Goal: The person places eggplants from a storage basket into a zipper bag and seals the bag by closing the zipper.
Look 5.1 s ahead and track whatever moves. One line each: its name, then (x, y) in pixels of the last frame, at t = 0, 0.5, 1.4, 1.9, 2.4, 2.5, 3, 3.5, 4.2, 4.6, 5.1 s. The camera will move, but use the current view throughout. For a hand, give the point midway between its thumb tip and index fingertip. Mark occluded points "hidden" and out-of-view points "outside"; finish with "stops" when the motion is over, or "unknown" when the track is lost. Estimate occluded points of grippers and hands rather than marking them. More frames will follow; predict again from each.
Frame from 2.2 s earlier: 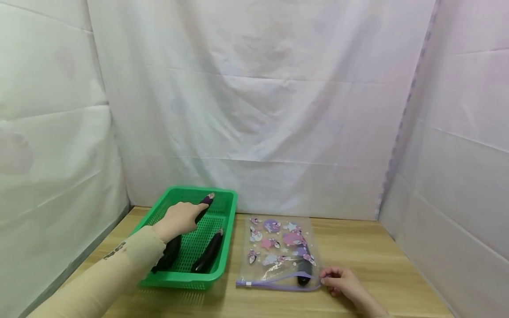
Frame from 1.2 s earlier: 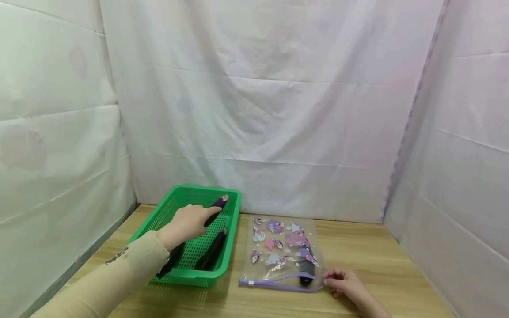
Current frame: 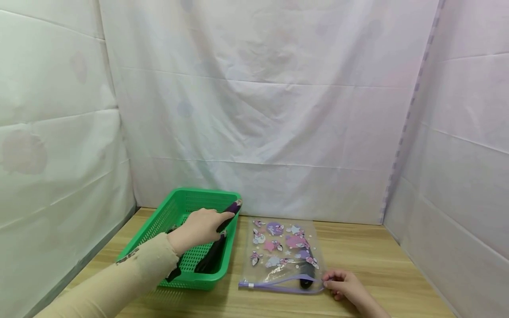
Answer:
small purple eggplant: (224, 220) (228, 223) (244, 231) (255, 242) (265, 254) (267, 257) (274, 272) (277, 283) (279, 297) (279, 299) (279, 295)
left hand: (226, 226) (229, 229) (246, 237) (258, 248) (267, 260) (269, 264) (276, 279) (280, 294) (278, 309) (278, 314) (278, 307)

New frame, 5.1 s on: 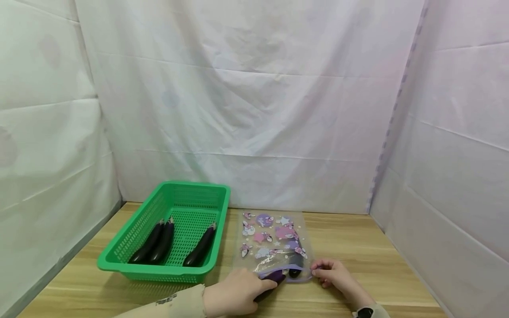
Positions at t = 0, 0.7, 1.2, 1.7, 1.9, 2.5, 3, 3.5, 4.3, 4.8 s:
small purple eggplant: (268, 286) (273, 281) (278, 276) (280, 273) (280, 273) (280, 273) (279, 273) (282, 271) (284, 259) hidden
left hand: (267, 298) (274, 300) (278, 299) (281, 295) (281, 296) (278, 297) (278, 302) (278, 292) (281, 278) unknown

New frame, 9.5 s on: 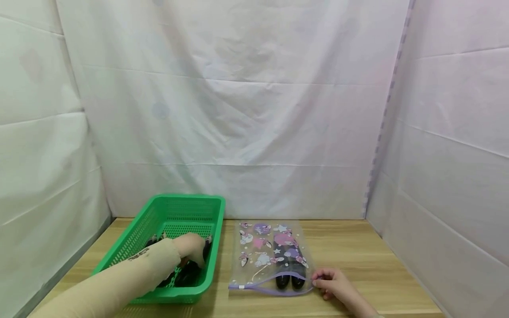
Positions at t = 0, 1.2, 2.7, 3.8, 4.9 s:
dark purple eggplant: (196, 263) (196, 248) (189, 241) (185, 235) (190, 235)
left hand: (199, 265) (200, 249) (197, 245) (192, 236) (195, 236)

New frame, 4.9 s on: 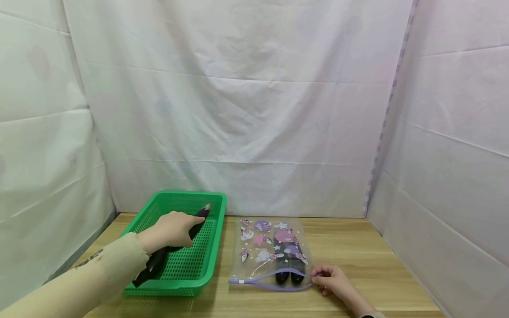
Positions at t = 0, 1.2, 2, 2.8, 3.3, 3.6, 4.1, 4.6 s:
dark purple eggplant: (191, 231) (202, 235) (210, 240) (218, 243) (224, 247) (230, 252) (238, 262) (245, 275)
left hand: (196, 231) (207, 236) (215, 242) (222, 244) (230, 249) (234, 255) (245, 267) (249, 281)

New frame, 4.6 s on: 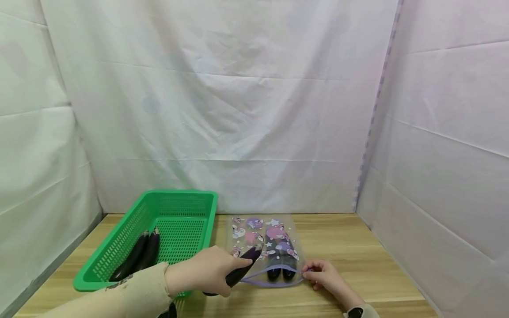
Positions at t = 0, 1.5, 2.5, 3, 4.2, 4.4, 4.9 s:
dark purple eggplant: (236, 273) (241, 301) (249, 293) (254, 289) (256, 286) stops
left hand: (240, 279) (252, 315) (252, 300) (254, 301) (260, 306) (262, 306) (258, 303)

